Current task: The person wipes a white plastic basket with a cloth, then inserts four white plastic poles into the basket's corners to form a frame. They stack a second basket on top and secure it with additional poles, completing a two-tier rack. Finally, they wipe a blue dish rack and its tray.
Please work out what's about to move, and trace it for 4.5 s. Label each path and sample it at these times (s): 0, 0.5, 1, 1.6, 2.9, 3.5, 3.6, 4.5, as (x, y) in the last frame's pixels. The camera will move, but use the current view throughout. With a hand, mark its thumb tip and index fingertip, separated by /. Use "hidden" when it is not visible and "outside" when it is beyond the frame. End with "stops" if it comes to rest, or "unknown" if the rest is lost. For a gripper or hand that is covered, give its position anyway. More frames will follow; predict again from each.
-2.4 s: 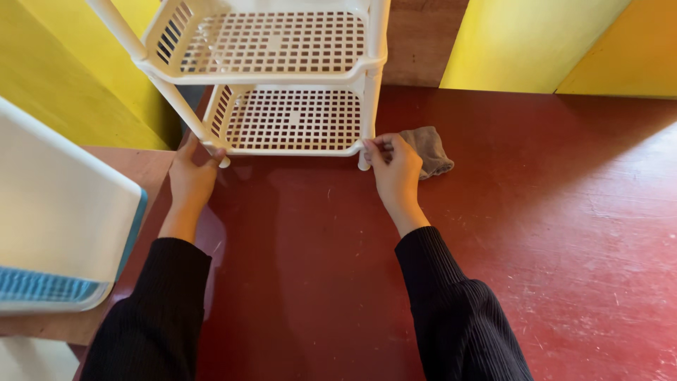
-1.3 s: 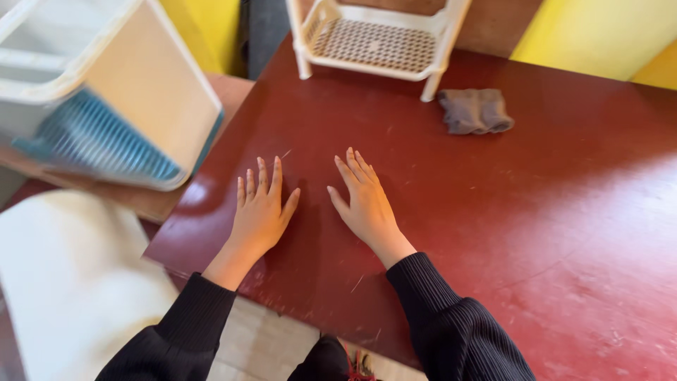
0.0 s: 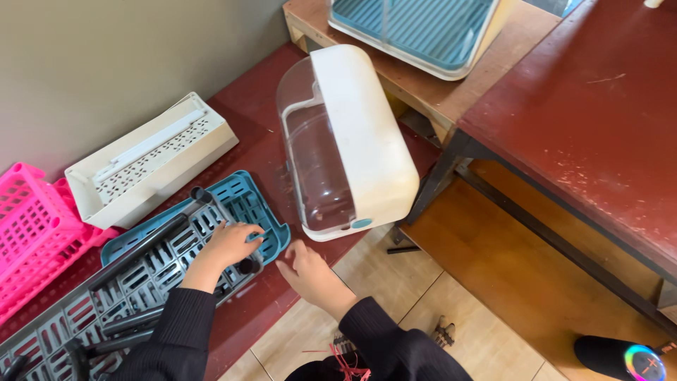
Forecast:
blue slotted dish rack: (206, 224) (206, 224) (203, 230) (204, 232) (219, 213) (243, 183) (254, 172) (323, 172)
blue drip tray: (281, 235) (281, 235) (277, 228) (274, 229) (265, 168) (299, 112) (308, 99) (418, 104)
gray slotted rack with dark tubes: (122, 296) (103, 309) (92, 309) (76, 311) (47, 336) (55, 327) (63, 328) (142, 293)
left hand: (260, 240)/(260, 233) (261, 246)/(253, 245) (258, 247)/(251, 246) (247, 249)/(239, 252) (218, 249)/(215, 248) (220, 247)/(217, 246) (223, 252)/(218, 255) (212, 181)/(233, 183)
right hand: (280, 263)/(291, 256) (274, 257)/(288, 229) (274, 232)/(289, 220) (275, 245)/(287, 234) (271, 198)/(284, 212) (311, 162)/(324, 169) (321, 157)/(333, 162) (418, 187)/(415, 185)

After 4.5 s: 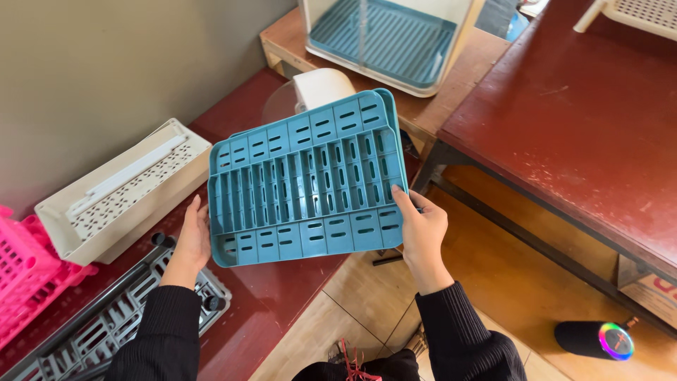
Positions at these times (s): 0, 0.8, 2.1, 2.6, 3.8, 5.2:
blue slotted dish rack: (307, 182) (498, 171) (607, 190) (606, 187) (599, 189) (592, 209)
blue drip tray: (391, 111) (665, 125) outside outside outside outside
left hand: (197, 199)/(219, 200) (355, 158)/(356, 148) (505, 143)/(500, 140) (505, 142)/(503, 137) (498, 144)/(494, 138) (541, 101)/(528, 96)
right hand: (397, 189)/(394, 187) (644, 226)/(618, 223) outside outside outside outside

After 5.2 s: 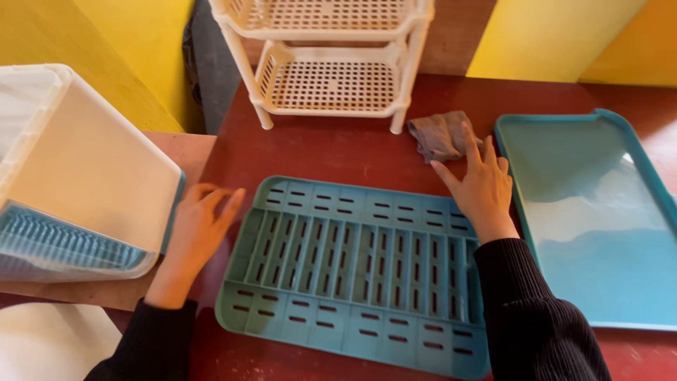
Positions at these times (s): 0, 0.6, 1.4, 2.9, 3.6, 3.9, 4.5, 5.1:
blue slotted dish rack: (354, 270) (352, 265) (385, 256) (390, 257) stops
gray-brown cloth: (442, 135) (366, 142) (347, 188) (373, 186) (335, 202) (302, 226) (310, 229) (309, 222)
left hand: (237, 199)/(229, 194) (280, 176)/(274, 180) (285, 175)/(278, 177) (284, 180)/(277, 182) stops
right hand: (438, 169)/(468, 132) (383, 167)/(384, 147) (329, 210)/(335, 200) (360, 205)/(350, 194) (337, 229)/(338, 204) (306, 262)/(305, 227) (315, 259)/(312, 243) (316, 242)/(313, 222)

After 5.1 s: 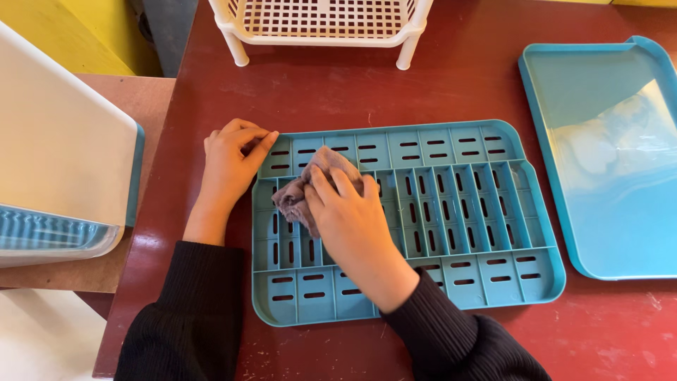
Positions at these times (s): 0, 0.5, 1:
gray-brown cloth: (312, 188) (320, 218) (338, 212)
left hand: (276, 139)/(268, 140) (276, 138)/(267, 144) (269, 141)/(282, 123)
right hand: (319, 210)/(314, 186) (334, 253)/(331, 227) (333, 237)/(335, 217)

